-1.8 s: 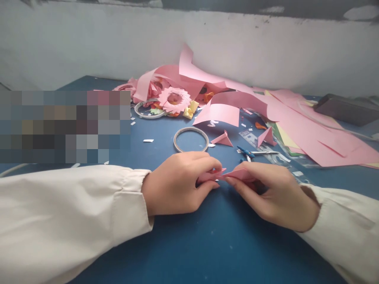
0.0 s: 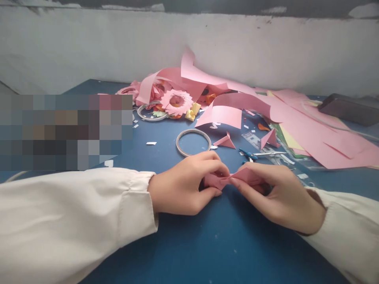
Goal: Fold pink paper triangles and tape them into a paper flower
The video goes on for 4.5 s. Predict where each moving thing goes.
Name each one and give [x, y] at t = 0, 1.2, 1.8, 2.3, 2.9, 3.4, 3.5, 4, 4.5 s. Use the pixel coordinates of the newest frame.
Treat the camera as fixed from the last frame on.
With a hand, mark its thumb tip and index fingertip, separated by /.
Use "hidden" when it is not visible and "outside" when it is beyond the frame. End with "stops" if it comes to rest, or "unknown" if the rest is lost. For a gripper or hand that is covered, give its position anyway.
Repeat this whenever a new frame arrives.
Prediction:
folded pink paper flower piece: [228, 181] [230, 173] [231, 174] [231, 171] [235, 170] [236, 170] [236, 171] [237, 172] [239, 173]
left hand: [218, 187]/[230, 183] [221, 180]/[225, 176] [222, 181]/[216, 180] [224, 181]/[215, 180] [230, 181]/[211, 177] [231, 182]/[209, 182] [230, 184]/[209, 183] stops
right hand: [235, 180]/[237, 191] [235, 176]/[236, 184] [236, 175]/[249, 190] [236, 172]/[237, 180] [240, 165]/[249, 186] [242, 165]/[251, 185] [242, 167]/[257, 189] [239, 168]/[258, 192] [237, 175]/[268, 193]

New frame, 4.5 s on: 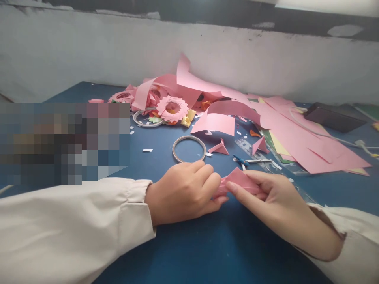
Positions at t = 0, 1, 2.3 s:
left hand: [226, 195]/[206, 194] [219, 186]/[212, 187] [217, 193]/[216, 186]
right hand: [230, 184]/[258, 201] [228, 186]/[224, 189] [232, 183]/[241, 197]

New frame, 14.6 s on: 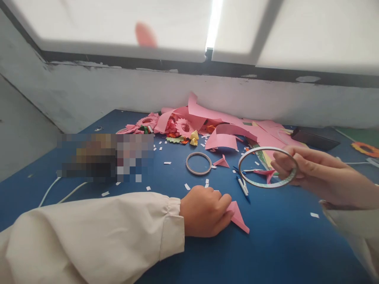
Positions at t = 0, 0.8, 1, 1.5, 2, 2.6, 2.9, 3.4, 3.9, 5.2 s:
folded pink paper flower piece: [237, 216] [228, 205] [227, 188] [228, 182] [232, 184] [236, 185] [233, 190] [232, 193] [232, 194] [237, 197]
thin white tape ring: [268, 167] [256, 152] stops
folded pink paper triangle: [267, 174] [263, 175] hidden hidden hidden [248, 176] stops
left hand: [230, 211]/[218, 211] [231, 208]/[218, 201] [220, 187]/[217, 192] [221, 186]/[222, 187] [227, 198]/[225, 193] [222, 196]/[213, 202] [230, 206]/[212, 202] [224, 205]/[214, 205] [224, 203]/[214, 203] [243, 198]/[238, 213]
right hand: [291, 158]/[289, 172] [256, 165]/[255, 164] [237, 185]/[237, 177] [240, 179]/[237, 184] [238, 183]/[235, 185] [243, 184]/[240, 184] [240, 189]/[241, 196] [235, 191]/[238, 201] [233, 194]/[239, 203] [245, 198]/[244, 209]

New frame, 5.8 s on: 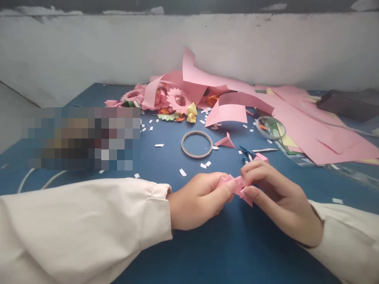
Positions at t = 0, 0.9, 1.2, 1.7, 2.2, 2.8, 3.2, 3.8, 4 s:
folded pink paper flower piece: [237, 187] [234, 185] [238, 186] [235, 185] [236, 185] [231, 189] [232, 187] [232, 185] [229, 184]
left hand: [236, 179]/[226, 202] [238, 183]/[221, 200] [236, 179]/[235, 190] [237, 181]/[240, 186] [237, 179]/[236, 186] [228, 175]/[230, 179] [229, 173]/[231, 176] [233, 176]/[234, 179] [230, 178]/[233, 180]
right hand: [246, 187]/[247, 192] [238, 187]/[236, 191] [237, 186]/[240, 198] [231, 190]/[239, 199] [232, 187]/[229, 195] [233, 190]/[239, 195] [233, 184]/[240, 193] [235, 187]/[239, 192] [235, 186]/[237, 187]

